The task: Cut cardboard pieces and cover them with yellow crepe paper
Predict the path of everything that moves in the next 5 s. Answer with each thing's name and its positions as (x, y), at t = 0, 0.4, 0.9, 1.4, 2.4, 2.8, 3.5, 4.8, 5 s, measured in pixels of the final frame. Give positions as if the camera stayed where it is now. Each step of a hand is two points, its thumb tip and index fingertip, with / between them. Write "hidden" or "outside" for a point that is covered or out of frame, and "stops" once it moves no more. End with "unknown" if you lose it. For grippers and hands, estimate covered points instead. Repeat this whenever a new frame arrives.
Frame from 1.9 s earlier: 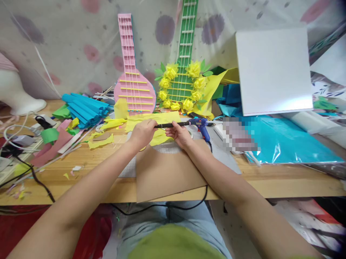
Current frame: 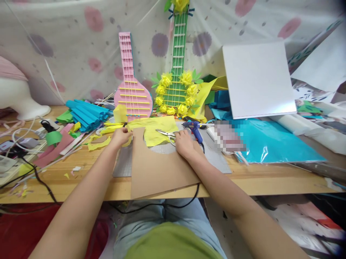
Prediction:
white-handled scissors: (170, 135) (168, 133) (169, 126) (166, 123) (169, 125) stops
small curved cardboard piece with yellow covering: (146, 140) (150, 138) hidden hidden (140, 132) (146, 136) hidden hidden hidden
yellow crepe paper sheet: (155, 128) (155, 128) (155, 128) (155, 128) (150, 125) (147, 121) (137, 127) (152, 130) (151, 132)
right hand: (177, 138)/(176, 137) (174, 137)/(174, 134) (174, 130)/(176, 127) (172, 122)/(171, 119) (161, 128)/(160, 127) (161, 115)/(161, 117) (174, 115)/(169, 114) (165, 134)/(171, 118) (159, 141)/(168, 120)

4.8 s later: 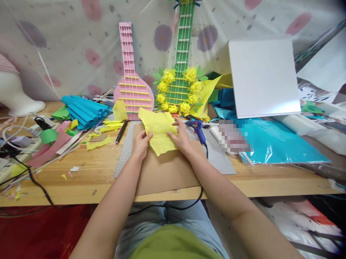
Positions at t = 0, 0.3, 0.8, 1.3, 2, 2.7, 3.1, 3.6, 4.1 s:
yellow crepe paper sheet: (158, 130) (158, 132) (159, 129) (156, 128) (153, 123) stops
blue hot glue gun: (198, 128) (198, 128) (198, 128) (198, 128) (198, 128) (200, 124) (185, 136) stops
right hand: (167, 133)/(174, 117) (162, 141)/(171, 119) (163, 139)/(174, 115) (167, 134)/(177, 116) (194, 132)/(200, 132) (193, 128)/(192, 131) (182, 142)/(179, 139) stops

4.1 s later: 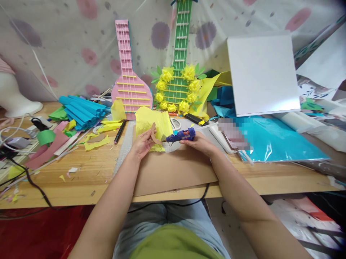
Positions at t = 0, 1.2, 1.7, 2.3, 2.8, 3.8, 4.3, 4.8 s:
blue hot glue gun: (182, 136) (181, 134) (181, 131) (184, 127) (185, 126) (183, 129) (181, 133) (180, 136)
left hand: (152, 130)/(154, 130) (159, 133)/(160, 132) (160, 133)/(161, 132) (161, 134)/(163, 134) (161, 134)/(163, 135) (160, 134)/(163, 135) (160, 133)/(163, 134) (160, 133)/(163, 131)
right hand: (179, 142)/(177, 138) (178, 140)/(175, 136) (177, 136)/(176, 132) (180, 131)/(180, 129) (180, 131)/(181, 131) (179, 134)/(178, 131) (178, 138)/(175, 135) (177, 142)/(174, 137)

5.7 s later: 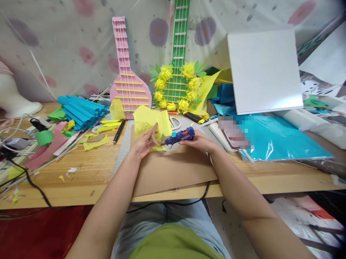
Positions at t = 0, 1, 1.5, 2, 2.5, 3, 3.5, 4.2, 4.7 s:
small curved cardboard piece with yellow covering: (155, 137) (131, 125) (122, 124) (140, 135) hidden hidden hidden hidden hidden
yellow crepe paper sheet: (151, 121) (151, 121) (150, 129) (161, 111) (156, 125) (156, 129) stops
blue hot glue gun: (181, 136) (200, 127) stops
left hand: (152, 130)/(155, 130) (122, 122)/(127, 114) (115, 118)/(120, 115) (135, 129)/(141, 125) (150, 133)/(153, 130) (154, 136)/(160, 131) (148, 130)/(159, 131) (158, 142)/(157, 138) (158, 138)/(157, 135)
right hand: (179, 143)/(175, 140) (197, 136)/(205, 131) (155, 145)/(163, 146) (164, 121)/(164, 123) (158, 136)/(159, 137) (159, 145)/(159, 140) (160, 150)/(158, 140) (164, 150)/(162, 139) (160, 147)/(160, 136)

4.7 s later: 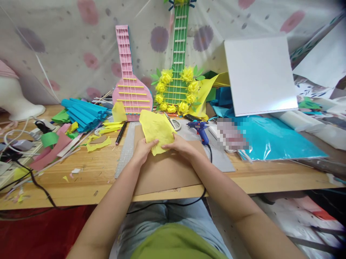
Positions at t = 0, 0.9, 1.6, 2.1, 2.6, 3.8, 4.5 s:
white-handled scissors: (175, 123) (175, 123) (175, 123) (175, 123) (175, 123) (168, 118) (166, 138)
yellow crepe paper sheet: (157, 131) (158, 134) (160, 138) (159, 138) (157, 138) (138, 132) (138, 134)
left hand: (160, 139)/(158, 136) (161, 142)/(157, 134) (164, 146)/(160, 137) (161, 140)/(157, 133) (159, 140)/(154, 133) (135, 136)/(132, 131) (136, 135)/(133, 131)
right hand: (162, 148)/(161, 137) (162, 149)/(160, 136) (164, 133)/(170, 132) unknown

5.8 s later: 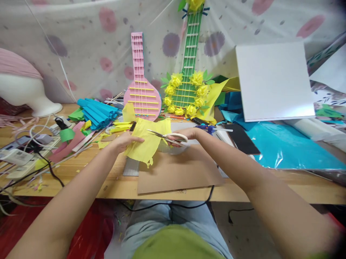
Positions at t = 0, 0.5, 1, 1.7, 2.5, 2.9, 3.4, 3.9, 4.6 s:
white-handled scissors: (169, 137) (165, 137) (160, 136) (158, 138) (172, 130) (180, 127) (184, 128) (187, 129) (182, 129)
small curved cardboard piece with yellow covering: hidden hidden hidden hidden hidden (167, 146) (168, 144) (169, 142) (167, 136)
yellow crepe paper sheet: (147, 139) (147, 140) (147, 142) (149, 145) (157, 137) (159, 126) (116, 116) (101, 128) (101, 128)
left hand: (146, 141)/(145, 136) (146, 142)/(146, 139) (147, 145)/(148, 141) (148, 149)/(150, 143) (164, 140)/(157, 133) (159, 131)/(155, 131) (103, 114)/(105, 114) unknown
right hand: (167, 138)/(170, 146) (164, 140)/(168, 143) (159, 141)/(165, 142) (157, 145)/(165, 144) (163, 139)/(168, 137) (171, 137)/(176, 133) unknown

